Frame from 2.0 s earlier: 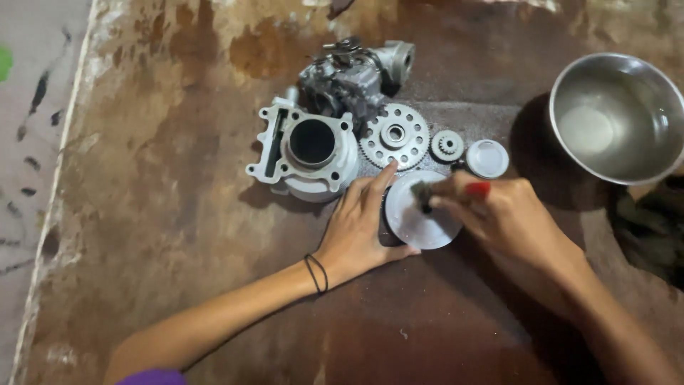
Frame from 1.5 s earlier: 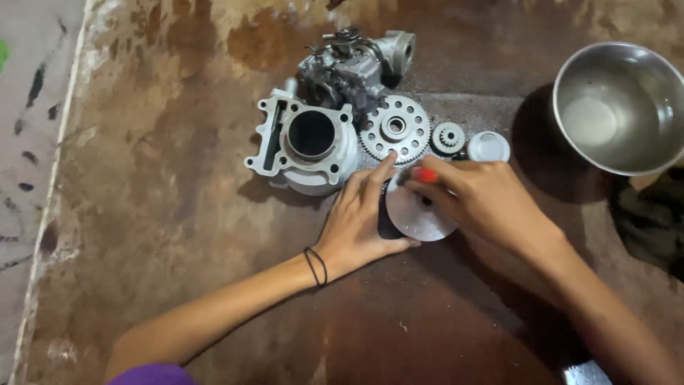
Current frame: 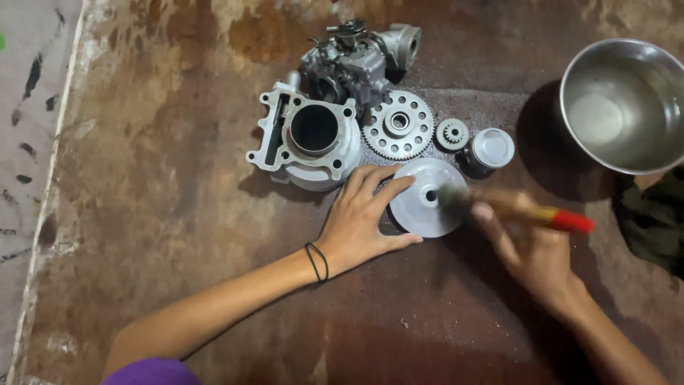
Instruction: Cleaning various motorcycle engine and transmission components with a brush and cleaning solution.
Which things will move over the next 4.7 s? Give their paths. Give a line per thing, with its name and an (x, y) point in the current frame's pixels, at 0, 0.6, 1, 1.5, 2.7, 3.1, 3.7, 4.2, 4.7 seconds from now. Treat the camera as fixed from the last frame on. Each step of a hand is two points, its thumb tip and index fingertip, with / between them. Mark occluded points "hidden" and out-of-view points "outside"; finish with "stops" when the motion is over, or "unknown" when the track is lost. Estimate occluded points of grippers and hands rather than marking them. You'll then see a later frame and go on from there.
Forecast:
wooden paintbrush with red tip: (513, 212) (516, 186) (500, 175) (471, 180) (418, 219) (414, 215) (419, 209) (412, 223) (420, 202)
left hand: (413, 240)/(409, 173) (415, 240)/(409, 180) (418, 240)/(405, 158) (421, 242)/(404, 153) (421, 244)/(397, 145) (394, 224)/(399, 146) (423, 239)/(403, 148) (420, 241)/(400, 147) (418, 242)/(399, 147)
right hand: (471, 222)/(471, 204) (483, 203)/(477, 190) (482, 188)/(476, 175) (455, 192)/(450, 183) (434, 232)/(412, 211) (428, 230)/(410, 207) (424, 230)/(417, 211) (423, 236)/(413, 217) (434, 211)/(421, 185)

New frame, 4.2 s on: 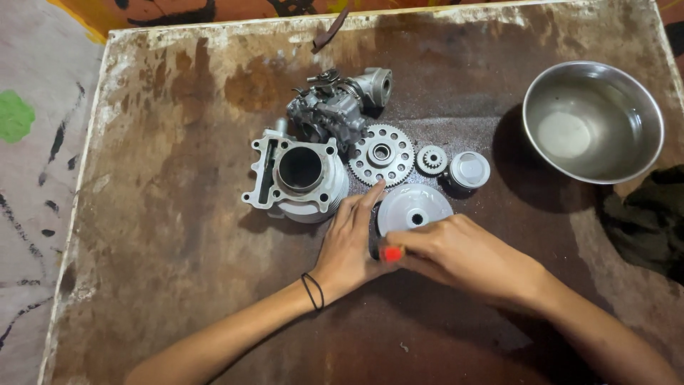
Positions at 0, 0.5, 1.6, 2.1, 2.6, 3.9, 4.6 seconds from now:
wooden paintbrush with red tip: (392, 250) (396, 229) (398, 215) (398, 241) (389, 259) (462, 225) (443, 229)
left hand: (406, 267)/(377, 181) (404, 267)/(375, 181) (404, 270)/(374, 182) (400, 266)/(376, 181) (399, 266)/(383, 189) (404, 265)/(397, 209) (405, 267)/(376, 183)
right hand: (403, 261)/(392, 244) (410, 237)/(394, 215) (417, 226)/(396, 205) (409, 254)/(388, 233) (401, 268)/(390, 250) (445, 246)/(437, 229) (430, 235)/(414, 214)

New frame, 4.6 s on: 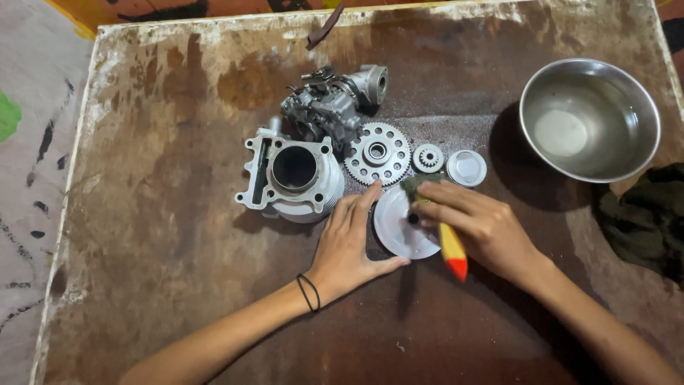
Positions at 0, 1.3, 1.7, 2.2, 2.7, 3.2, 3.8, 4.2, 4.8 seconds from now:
wooden paintbrush with red tip: (442, 228) (444, 237) (449, 235) (457, 243) (477, 234) (488, 231) (505, 247) (507, 244) (469, 250)
left hand: (404, 266)/(375, 181) (406, 266)/(374, 179) (405, 265)/(376, 178) (406, 266)/(375, 179) (403, 265)/(374, 179) (406, 265)/(382, 184) (403, 263)/(388, 203) stops
right hand: (430, 234)/(414, 213) (426, 237)/(417, 220) (426, 241)/(426, 214) (430, 247)/(425, 235) (454, 236)/(443, 225) (465, 240)/(448, 231) (476, 262)/(466, 254) (469, 256)/(459, 242) (466, 265)/(447, 240)

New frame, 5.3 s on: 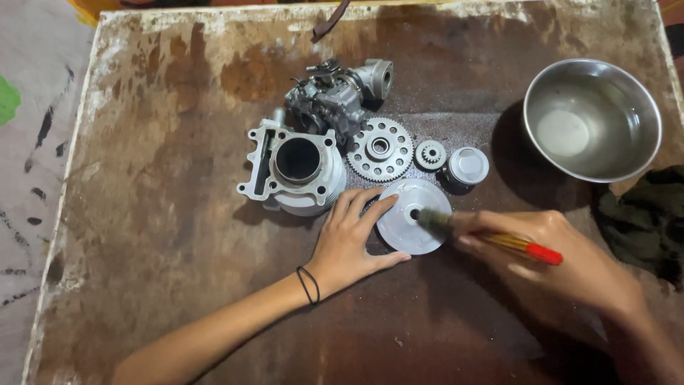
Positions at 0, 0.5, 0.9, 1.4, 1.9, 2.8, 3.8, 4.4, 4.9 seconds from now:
wooden paintbrush with red tip: (488, 236) (461, 280) (458, 264) (438, 278) (441, 272) (445, 257) (454, 240) (472, 216) (479, 191)
left hand: (405, 259)/(391, 197) (404, 259)/(387, 194) (401, 257)/(383, 186) stops
right hand: (470, 258)/(451, 227) (457, 288)/(437, 251) (453, 282)/(435, 252) (433, 283)/(436, 259) (432, 278)/(434, 253) (435, 264)/(439, 249) (443, 247)/(429, 212) (454, 223)/(446, 203) (466, 201)/(463, 192)

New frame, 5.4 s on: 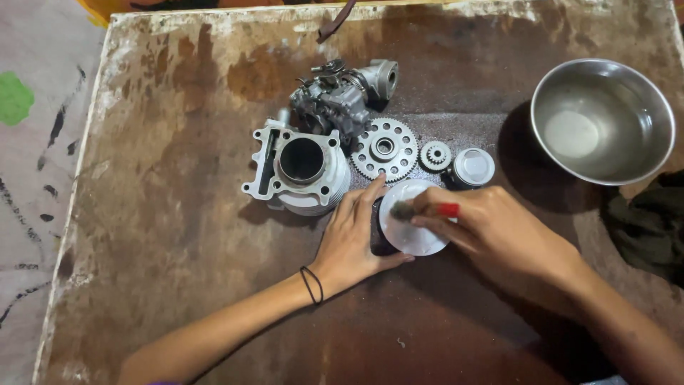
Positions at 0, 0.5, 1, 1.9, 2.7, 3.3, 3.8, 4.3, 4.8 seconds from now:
wooden paintbrush with red tip: (426, 211) (399, 209) (402, 220) (400, 219) (423, 186) (422, 190) (401, 227) (411, 222) (427, 238)
left hand: (412, 265)/(379, 174) (408, 264)/(380, 175) (406, 263)/(381, 174) (408, 265)/(380, 176) (408, 266)/(381, 177) (408, 264)/(381, 176) (406, 263)/(382, 175) (406, 262)/(382, 177) (409, 265)/(394, 185)
right hand: (420, 226)/(416, 210) (412, 224)/(405, 206) (399, 250)/(393, 233) (419, 233)/(407, 215) (420, 204)/(416, 186) (419, 206)/(411, 183) (419, 243)/(393, 221) (423, 234)/(404, 209) (427, 266)/(408, 244)

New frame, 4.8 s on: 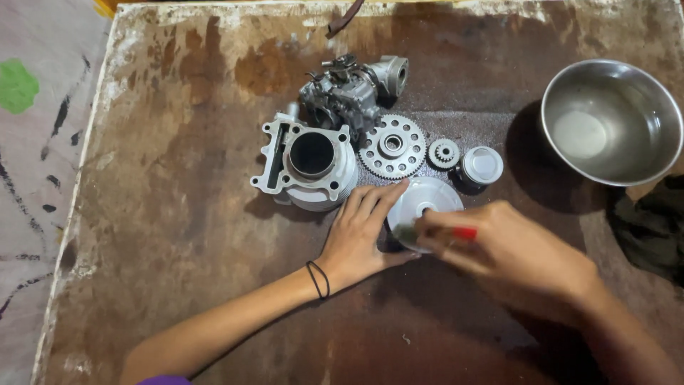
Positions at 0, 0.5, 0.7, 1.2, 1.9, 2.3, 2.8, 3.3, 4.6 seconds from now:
wooden paintbrush with red tip: (437, 233) (476, 257) (488, 234) (496, 227) (444, 204) (417, 230) (415, 218) (425, 235) (471, 220)
left hand: (416, 260)/(403, 180) (413, 256)/(403, 190) (413, 256)/(404, 191) (415, 256)/(405, 190) (417, 260)/(392, 169) (415, 258)/(390, 169) (415, 260)/(391, 170) (418, 258)/(401, 181) (414, 255)/(404, 188)
right hand: (436, 261)/(417, 239) (498, 276)/(448, 239) (512, 259)/(465, 229) (509, 250)/(457, 221) (444, 231)/(435, 199) (431, 239)/(406, 209) (431, 241)/(409, 215) (423, 259)/(412, 238) (485, 252)/(450, 216)

